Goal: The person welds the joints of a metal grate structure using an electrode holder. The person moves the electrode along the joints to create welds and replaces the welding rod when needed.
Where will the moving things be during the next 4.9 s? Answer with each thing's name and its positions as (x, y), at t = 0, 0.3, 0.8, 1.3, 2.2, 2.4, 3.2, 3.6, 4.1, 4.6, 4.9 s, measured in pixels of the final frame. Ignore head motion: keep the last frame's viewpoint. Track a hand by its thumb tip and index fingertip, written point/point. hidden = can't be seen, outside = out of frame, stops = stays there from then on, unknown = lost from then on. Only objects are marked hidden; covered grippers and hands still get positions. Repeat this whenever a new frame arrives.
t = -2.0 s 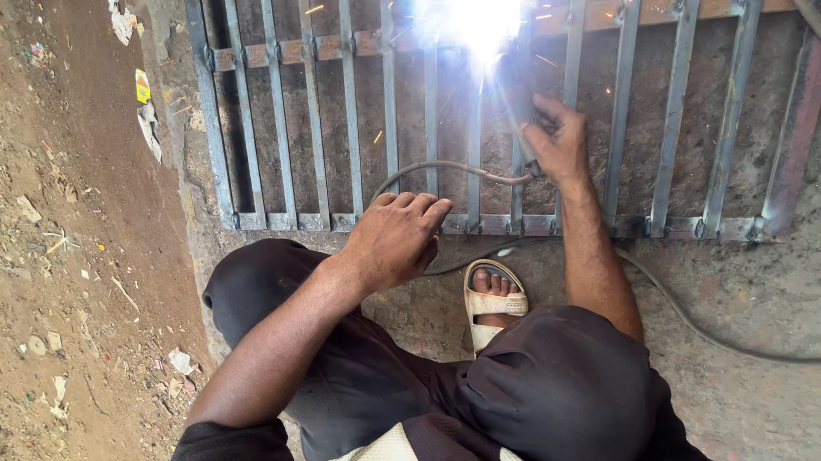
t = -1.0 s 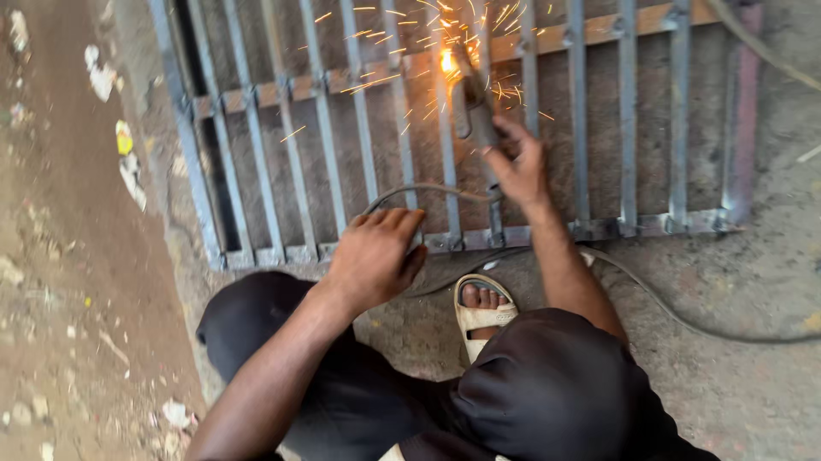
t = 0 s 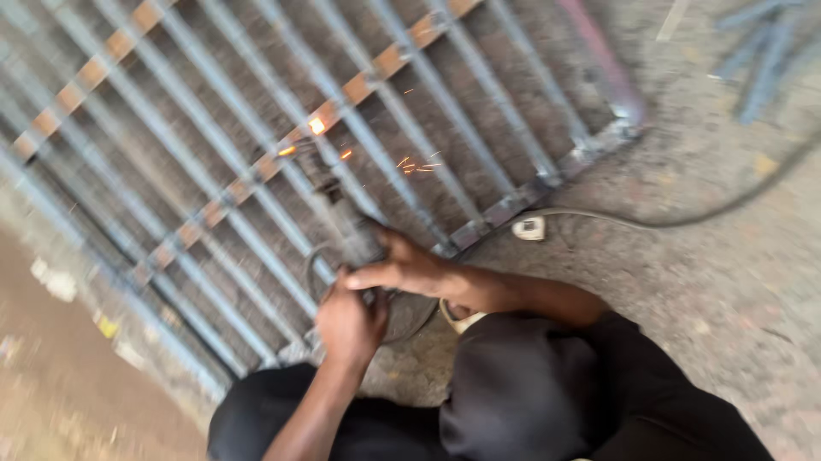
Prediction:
electrode holder: (339, 207) (379, 196) (771, 264) (799, 254) (638, 250) (636, 250) outside (739, 194) (699, 204) (703, 210) (711, 190)
welding rod: hidden (533, 42) (533, 42) (533, 42) (533, 42) (533, 42) (533, 42) (533, 42) (560, 5) (577, 41) (550, 77)
left hand: (385, 284)/(360, 274) (392, 279)/(360, 255) (347, 303)/(343, 296) (309, 296)/(304, 290) (246, 348)/(242, 321) (313, 298)/(306, 281) (383, 257)/(367, 231) (421, 243)/(413, 214) (527, 121)/(518, 101) (550, 132)/(539, 122) (544, 123)/(548, 107)
right hand: (356, 281)/(338, 224) (387, 249)/(370, 229) (752, 267)/(740, 267) (765, 289)/outside (611, 268)/(662, 252) (614, 274)/(670, 255) outside (710, 223)/(786, 169) (692, 247)/(740, 190) (699, 251)/(747, 199) (706, 255)/(742, 212)

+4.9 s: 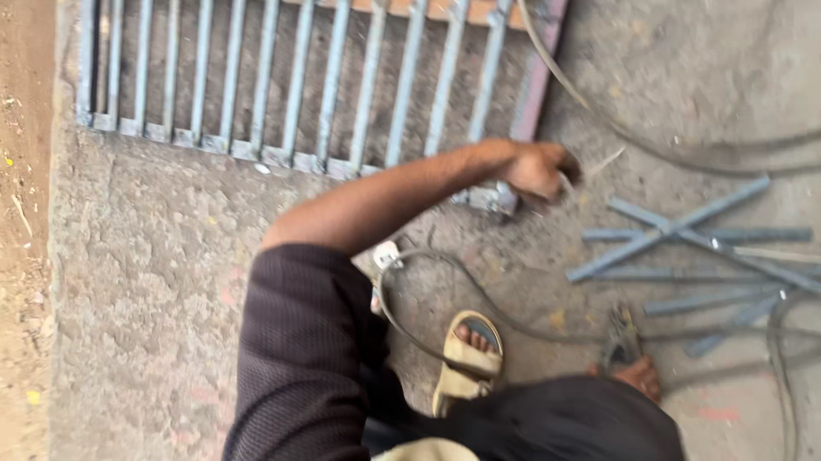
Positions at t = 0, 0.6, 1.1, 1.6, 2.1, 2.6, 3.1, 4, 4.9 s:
electrode holder: (622, 341) (706, 372) (696, 331) (681, 273) (573, 234) (560, 236) (552, 249) (601, 297) (701, 325)
welding rod: (593, 172) (698, 76) (374, 44) (418, 62) (454, 98) (489, 94) (453, 64) (658, 216) outside
welding rod: (776, 255) (776, 255) (776, 255) (776, 255) (776, 255) (776, 255) (776, 255) (776, 255) outside
left hand: (554, 196)/(568, 189) (648, 106)/(648, 95) (440, 58)/(433, 45) (478, 73)/(457, 76) (509, 139)/(493, 129) (512, 136)/(501, 117) (478, 116)/(466, 93) (551, 65)/(548, 25) (739, 255)/(737, 235)
right hand: (579, 377)/(626, 371) (673, 375)/(721, 359) (762, 414)/outside (640, 329)/(683, 276) (557, 279)/(551, 248) (542, 277)/(548, 243) (547, 283)/(551, 254) (618, 324)/(606, 275) (713, 345)/(696, 312)

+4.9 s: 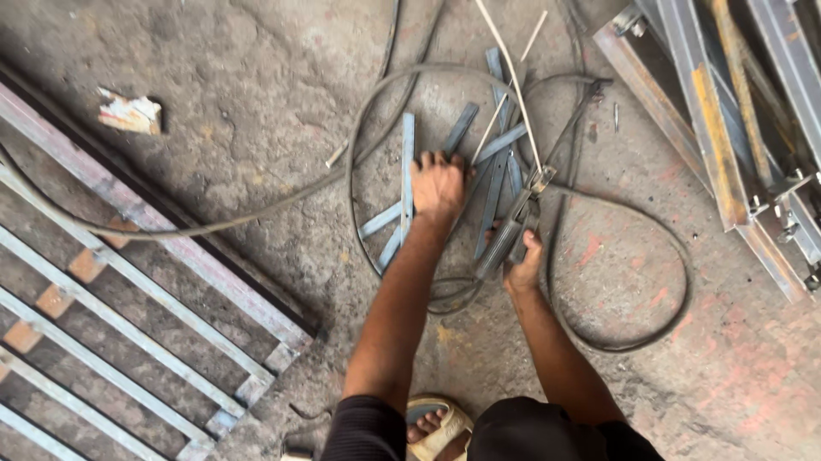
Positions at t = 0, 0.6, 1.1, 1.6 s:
electrode holder: (513, 227) (531, 198) hidden hidden
welding rod: (512, 74) (526, 41) hidden hidden
welding rod: (508, 90) (379, 164) hidden hidden
left hand: (468, 173)/(452, 162) (356, 159)/(358, 161) outside unknown
right hand: (531, 233)/(504, 220) (548, 190)/(533, 182) (575, 221)/(528, 216) outside/(210, 441)

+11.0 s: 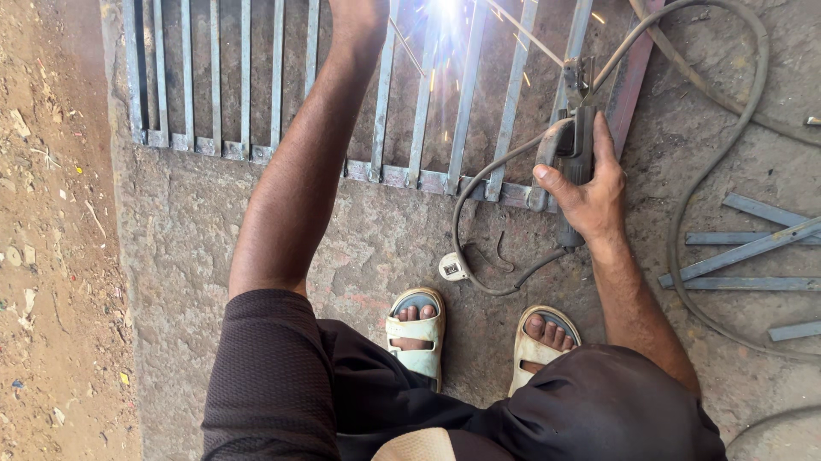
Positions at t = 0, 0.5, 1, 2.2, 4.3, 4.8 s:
electrode holder: (576, 147) (576, 149) (611, 153) stops
welding rod: (526, 32) (526, 34) (585, 34) (582, 34) (585, 37) (585, 40)
right hand: (539, 170)/(597, 113) (541, 172)/(593, 116) (581, 173)/(637, 129) (578, 168)/(631, 123) (593, 162)/(610, 122) (594, 161)/(615, 118)

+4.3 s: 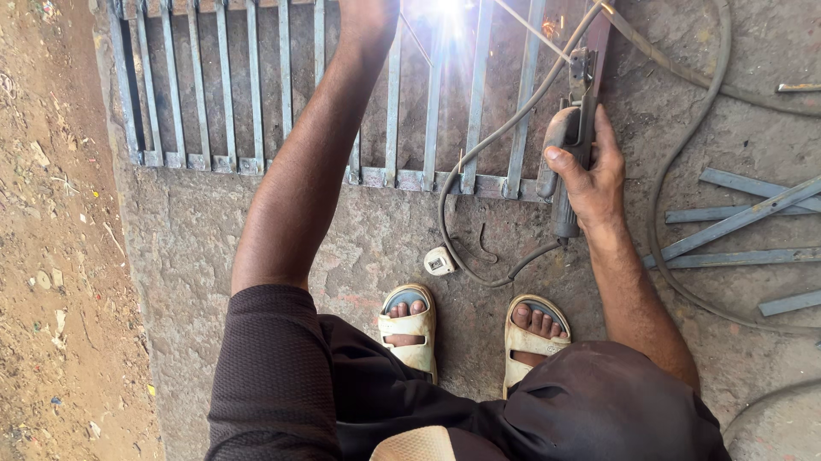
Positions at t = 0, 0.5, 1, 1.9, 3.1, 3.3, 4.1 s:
electrode holder: (572, 138) (573, 138) (626, 130) (616, 131) stops
welding rod: (531, 28) (532, 31) (626, 22) (593, 15) (589, 14) stops
right hand: (551, 152)/(572, 110) (553, 150)/(576, 105) (600, 139)/(612, 117) (595, 141)/(632, 92) (606, 136)/(617, 100) (603, 136)/(611, 104) (601, 138)/(611, 102)

